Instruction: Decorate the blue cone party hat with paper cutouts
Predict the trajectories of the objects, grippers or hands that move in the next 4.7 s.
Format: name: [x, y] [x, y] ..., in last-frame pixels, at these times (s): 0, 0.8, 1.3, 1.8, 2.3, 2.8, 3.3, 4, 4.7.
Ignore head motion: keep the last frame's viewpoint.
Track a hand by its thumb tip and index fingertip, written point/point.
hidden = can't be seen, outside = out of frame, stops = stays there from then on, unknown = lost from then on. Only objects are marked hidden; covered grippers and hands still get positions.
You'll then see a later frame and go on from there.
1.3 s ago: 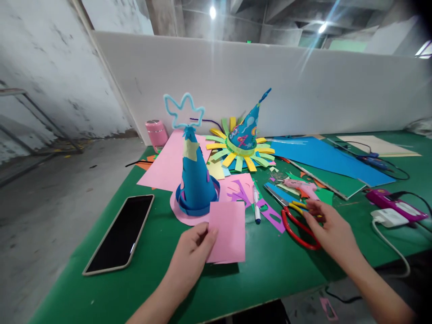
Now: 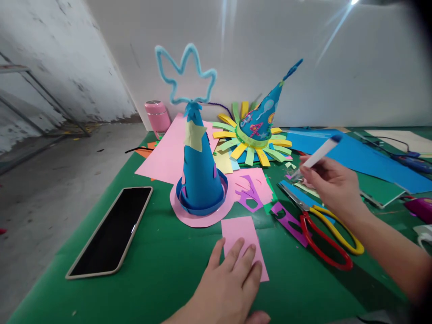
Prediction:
small pink paper rectangle: [244, 245] [248, 260] [250, 268] stops
white marker with blue end: [319, 155] [263, 198] [300, 171] [308, 183] [262, 208] [257, 209] [261, 206] [276, 236] [270, 234]
clear marker cap: [297, 176] [241, 222] [239, 221] [247, 255] [255, 287] [256, 288] [254, 273] [253, 287] [253, 303]
left hand: [267, 314]/[261, 264] [242, 226]/[242, 233] [233, 222]/[231, 232] [242, 264]/[243, 267] [252, 279]/[245, 276] [246, 271]/[244, 278] [251, 273]/[251, 262] [251, 297]/[249, 305] [248, 290]/[243, 287]
right hand: [299, 173]/[291, 164] [252, 215]/[249, 215] [310, 179]/[303, 197] [291, 185]/[281, 181] [254, 209]/[253, 213] [256, 212]/[255, 218] [261, 208]/[260, 212] [271, 238]/[267, 238] [264, 236]/[260, 237]

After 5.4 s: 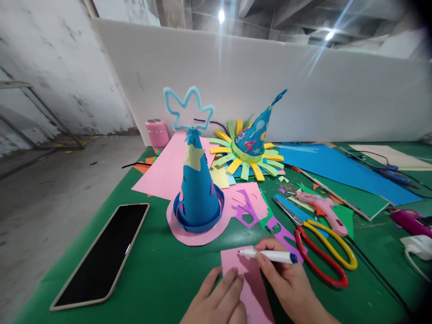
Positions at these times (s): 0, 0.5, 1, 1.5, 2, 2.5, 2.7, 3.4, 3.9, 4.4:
left hand: [240, 305]/[239, 306] [247, 314]/[238, 310] [246, 319]/[243, 316] [240, 323]/[237, 323] [237, 323]/[235, 321] [240, 323]/[236, 321] [239, 323]/[235, 319] [239, 323]/[235, 321] [238, 320]/[234, 321] [239, 315]/[234, 320]
right hand: [261, 255]/[257, 257] [266, 253]/[261, 260] [264, 255]/[262, 259] [265, 254]/[263, 256] [264, 255]/[261, 256] [263, 258]/[259, 257] [260, 258]/[258, 258] [260, 265]/[258, 269] [266, 253]/[264, 259] [264, 256]/[262, 256]

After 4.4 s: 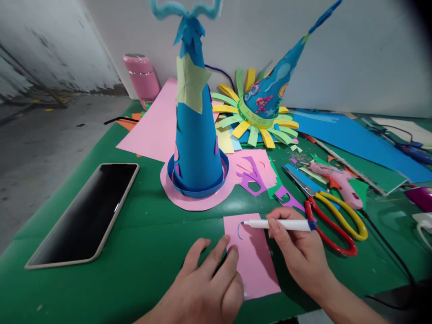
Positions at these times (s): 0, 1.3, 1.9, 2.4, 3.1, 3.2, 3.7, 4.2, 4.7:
white marker with blue end: [279, 224] [284, 227] [282, 232] [279, 234] stops
left hand: [240, 279]/[234, 282] [236, 278]/[233, 282] [236, 279]/[233, 283] [237, 279]/[233, 281] [237, 275]/[228, 278] [239, 275]/[229, 277] [239, 293]/[235, 282] stops
right hand: [272, 224]/[269, 225] [274, 221]/[275, 231] [271, 228]/[273, 237] [268, 232]/[268, 240] [268, 230]/[268, 242] [268, 230]/[268, 241] [269, 234]/[269, 240] [273, 230]/[273, 241] [269, 231]/[269, 239]

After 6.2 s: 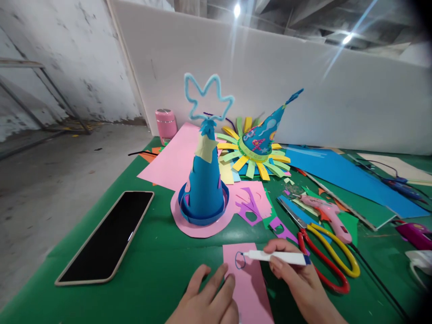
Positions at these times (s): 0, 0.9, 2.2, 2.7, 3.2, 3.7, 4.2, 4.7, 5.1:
white marker with blue end: [277, 257] [275, 266] [274, 268] [274, 267] [277, 265] [276, 265] [273, 265] [273, 265] [276, 262]
left hand: [235, 304]/[227, 308] [235, 316]/[232, 312] [237, 321]/[234, 314] [236, 318]/[234, 314] [238, 321]/[234, 314] [235, 320]/[232, 314] [237, 306]/[228, 309] [233, 298]/[227, 308] [238, 311]/[229, 311]
right hand: [274, 255]/[267, 255] [265, 264]/[265, 269] [265, 265]/[265, 272] [264, 265]/[265, 272] [268, 260]/[269, 266] [267, 260]/[268, 268] [267, 257]/[267, 270] [266, 258]/[267, 272] [270, 255]/[270, 267]

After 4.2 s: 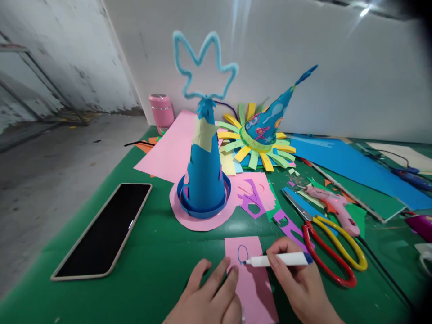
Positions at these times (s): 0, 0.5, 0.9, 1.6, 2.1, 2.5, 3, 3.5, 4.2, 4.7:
left hand: [240, 299]/[230, 302] [235, 292]/[229, 300] [241, 304]/[231, 303] [242, 314]/[236, 302] [239, 320]/[236, 306] [240, 319]/[236, 306] [240, 316]/[236, 304] [241, 319]/[235, 306] [242, 314]/[237, 303] [243, 314]/[236, 302]
right hand: [271, 252]/[271, 264] [271, 253]/[271, 266] [275, 250]/[274, 261] [271, 255]/[271, 263] [271, 256]/[271, 265] [271, 257]/[271, 265] [270, 257]/[270, 266] [278, 253]/[273, 251] [269, 260]/[268, 271] [267, 260]/[266, 270]

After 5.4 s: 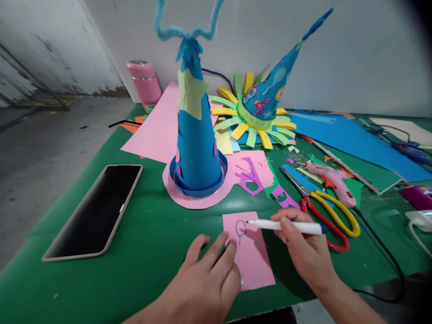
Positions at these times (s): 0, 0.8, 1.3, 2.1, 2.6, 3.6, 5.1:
white marker with blue end: [287, 226] [281, 223] [278, 236] [276, 239] [275, 241] [293, 225] [275, 220]
left hand: [239, 282]/[233, 272] [238, 280]/[231, 269] [237, 286]/[234, 276] [235, 288]/[234, 278] [234, 288]/[233, 278] [237, 284]/[233, 272] [234, 272]/[229, 275]
right hand: [280, 221]/[273, 225] [279, 217]/[269, 218] [275, 229]/[275, 240] [268, 235]/[269, 243] [268, 237]/[267, 245] [290, 221]/[286, 222] [263, 218]/[262, 223]

